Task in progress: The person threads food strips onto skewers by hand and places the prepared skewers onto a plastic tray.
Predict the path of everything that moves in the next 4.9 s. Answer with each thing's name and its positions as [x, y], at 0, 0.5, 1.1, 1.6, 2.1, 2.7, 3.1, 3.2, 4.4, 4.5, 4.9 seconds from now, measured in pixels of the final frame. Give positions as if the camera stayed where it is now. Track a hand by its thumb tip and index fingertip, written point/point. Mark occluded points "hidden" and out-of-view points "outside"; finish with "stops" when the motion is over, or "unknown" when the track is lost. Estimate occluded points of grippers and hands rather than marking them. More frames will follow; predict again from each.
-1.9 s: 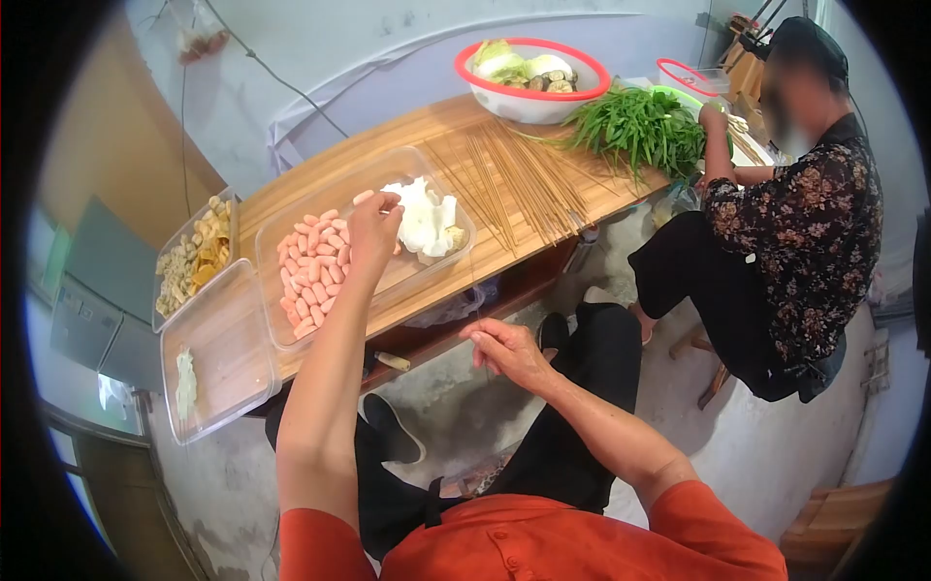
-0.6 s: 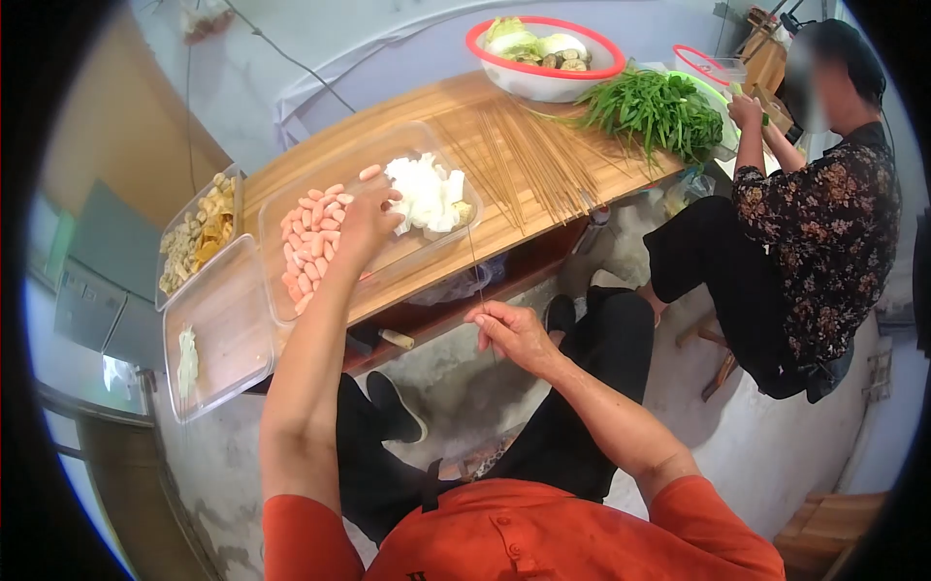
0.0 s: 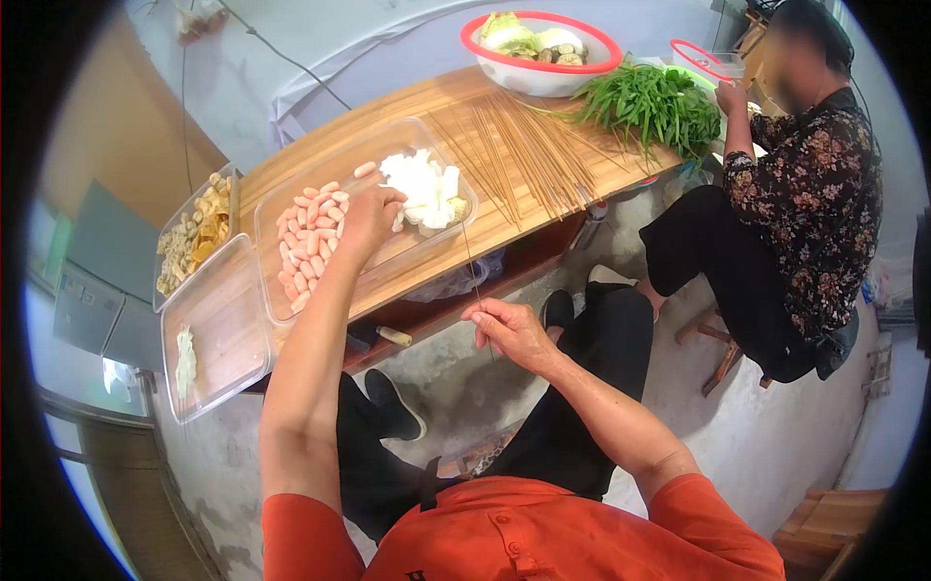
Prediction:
long white translucent food strip: [403, 179] [405, 172] [398, 177] [375, 175] [362, 188] [360, 196] [357, 181] [356, 181] [356, 166] stops
thin bamboo skewer: [476, 288] [476, 277] [479, 277] [473, 282] [463, 214] [385, 148] [393, 155] [399, 162] [412, 219] stops
left hand: [399, 209]/[402, 199] [411, 196]/[416, 191] [388, 179]/[389, 188] [349, 158]/[358, 157] [329, 178]/[337, 173] [329, 183]/[342, 175] [327, 171]/[337, 170] [322, 169]/[332, 169] [302, 130]/[312, 131] stops
right hand: [475, 317]/[466, 320] [478, 305]/[469, 311] [478, 304]/[469, 310] [475, 307]/[465, 313] [442, 239]/[436, 232] [365, 190]/[370, 184] [372, 199]/[374, 195] [376, 200]/[379, 197] [400, 197]/[405, 201] [391, 202]/[397, 201] [380, 206]/[389, 209]

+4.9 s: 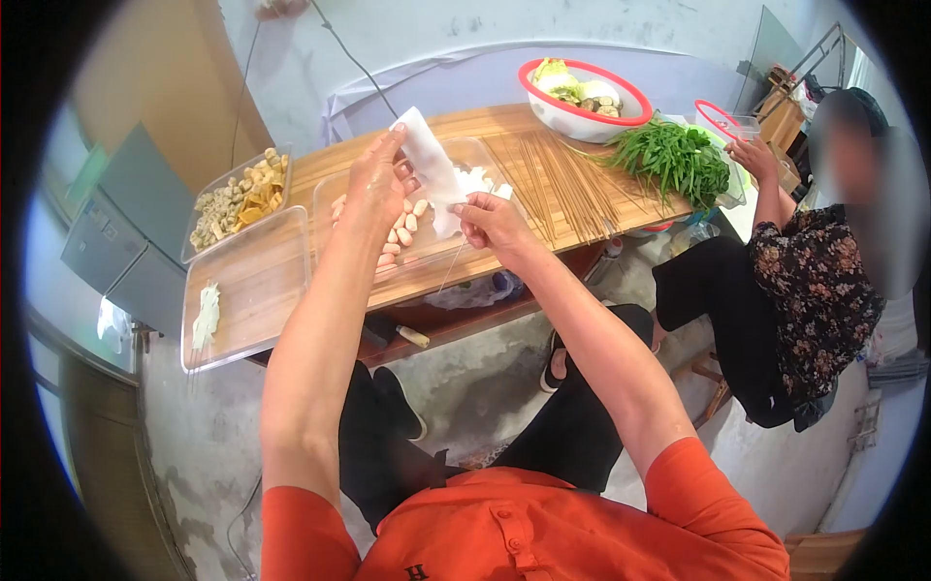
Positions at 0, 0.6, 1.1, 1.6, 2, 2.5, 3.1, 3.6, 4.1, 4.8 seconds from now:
long white translucent food strip: [433, 170] [455, 187] [472, 218] [474, 224] [454, 207] [438, 210] [428, 210] [424, 190] [424, 180] [415, 152]
thin bamboo skewer: [474, 222] [502, 210] [499, 222] [505, 222] [512, 225] [527, 229] [524, 239] [515, 242] [508, 268] [505, 254]
left hand: [402, 128]/[407, 131] [432, 164]/[437, 170] [482, 203]/[476, 209] [465, 204]/[468, 200] [405, 169]/[411, 167] [371, 160]/[377, 159] [378, 143]/[382, 144] [376, 120]/[381, 121] [373, 72]/[377, 74] [361, 42]/[364, 47]
right hand: [455, 209]/[461, 213] [482, 203]/[488, 204] [484, 209]/[489, 214] [485, 216]/[487, 220] [497, 217]/[502, 222] [509, 224]/[513, 229] [504, 238]/[510, 243] [489, 249]/[488, 258] [488, 263]/[495, 270] [488, 244]/[481, 240]

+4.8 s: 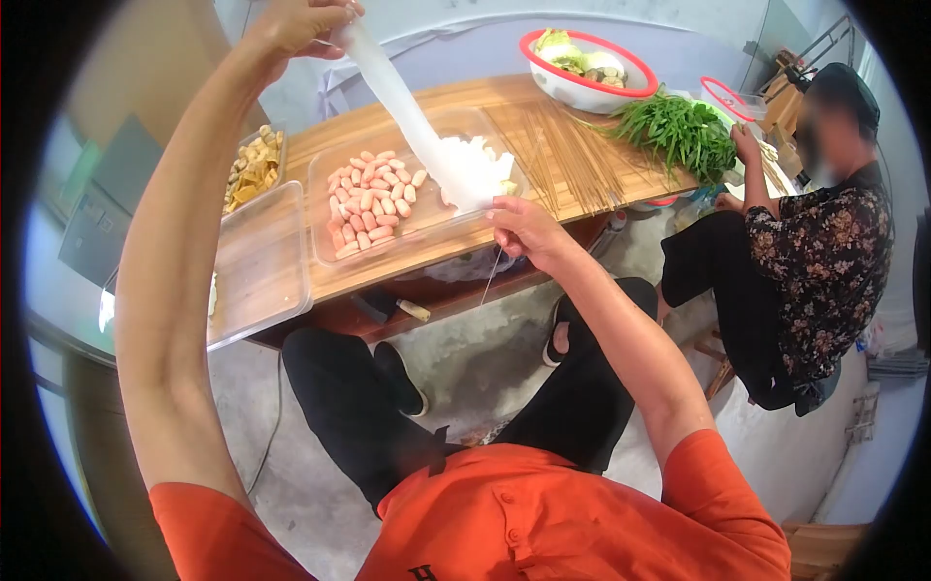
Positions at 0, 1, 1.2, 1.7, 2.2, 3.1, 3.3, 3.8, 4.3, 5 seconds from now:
long white translucent food strip: [410, 122] [333, 95] [341, 93] [325, 72] [306, 104] [369, 80] [383, 93] [380, 92] [364, 105] [370, 148]
thin bamboo skewer: [506, 227] [486, 181] [469, 133] [383, 76] [356, 118] [416, 52] [422, 41] [410, 17] [393, 20] [378, 57]
left hand: [351, 11]/[354, 17] outside outside outside outside [295, 159]/[304, 155] [320, 177]/[331, 173] [339, 189]/[344, 186] [360, 223]/[361, 195] [329, 92]/[343, 95]
right hand: [488, 216]/[481, 212] [470, 160]/[457, 175] [444, 120]/[430, 126] [361, 111]/[357, 103] [322, 140]/[325, 141] [385, 69]/[386, 74] [387, 61]/[384, 65] [379, 51]/[383, 56] [355, 68]/[363, 62] [355, 107]/[348, 83]

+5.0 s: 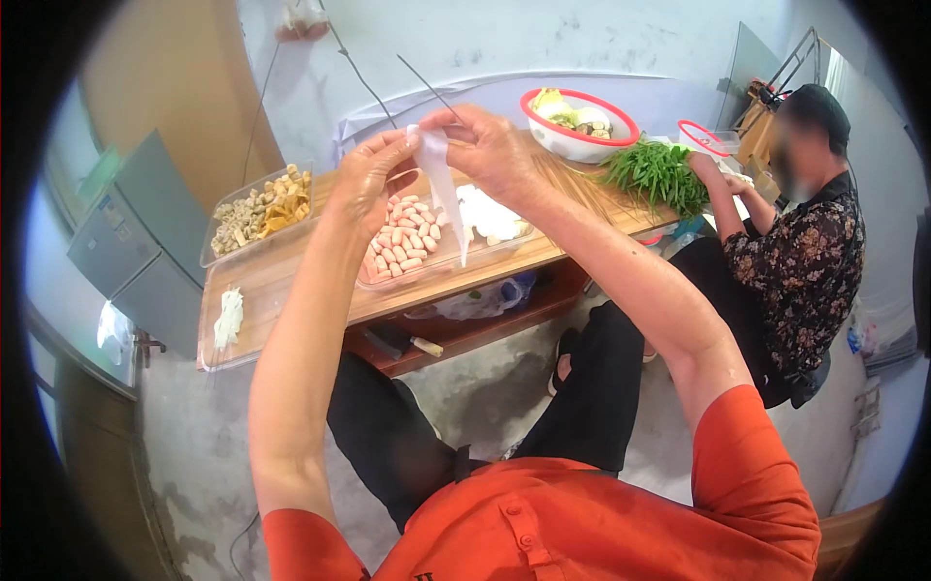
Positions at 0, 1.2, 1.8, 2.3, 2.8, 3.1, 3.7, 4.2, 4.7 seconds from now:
long white translucent food strip: [441, 182] [442, 195] [442, 201] [430, 209] [431, 222] [430, 223] [424, 213] [421, 211] [440, 202]
thin bamboo skewer: [454, 112] [444, 104] [436, 109] [433, 119] [422, 140] [412, 146] [410, 114] [437, 117] [495, 123]
left hand: [411, 133]/[417, 137] [424, 151]/[425, 146] [422, 157]/[422, 154] [422, 165]/[423, 162] [424, 172]/[424, 171] [417, 178]/[416, 174] [431, 228]/[439, 207] [424, 248]/[431, 237] [414, 245]/[420, 242]
right hand: [435, 147]/[428, 128] [438, 148]/[438, 140] [435, 147]/[437, 138] [434, 154]/[435, 146] [435, 175]/[441, 168] [430, 175]/[438, 171] [411, 164]/[419, 164] [416, 158]/[422, 158] [463, 155]/[466, 156]

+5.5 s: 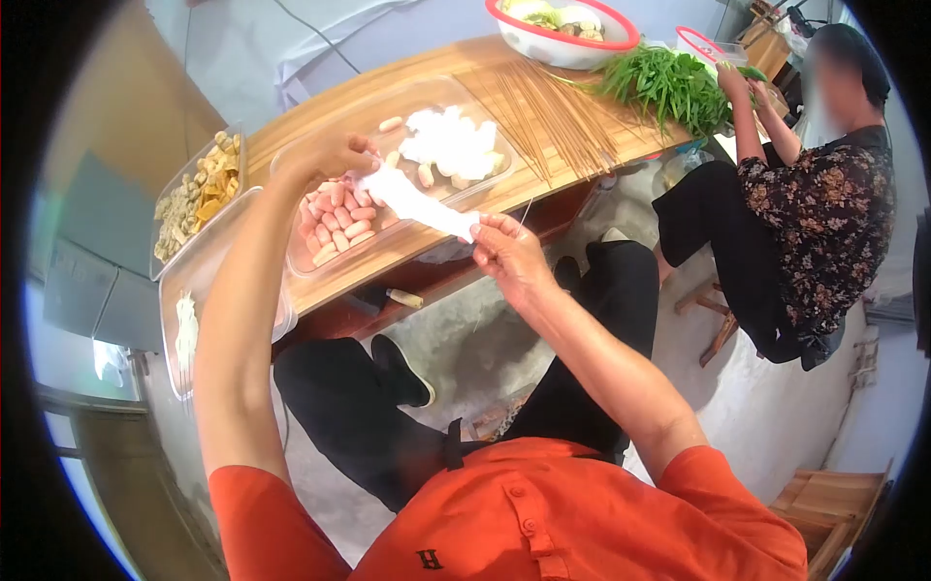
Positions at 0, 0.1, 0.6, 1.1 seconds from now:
long white translucent food strip: [416, 203] [423, 203] [432, 216] [434, 220]
thin bamboo skewer: [516, 232] [516, 238] [500, 250] [496, 265]
left hand: [374, 166]/[374, 163] [384, 160]/[385, 157] [390, 164]/[392, 170] [445, 236]/[451, 238]
right hand: [474, 228]/[478, 225] [471, 233]/[475, 229] [458, 244]/[464, 242] [463, 248]/[467, 247]

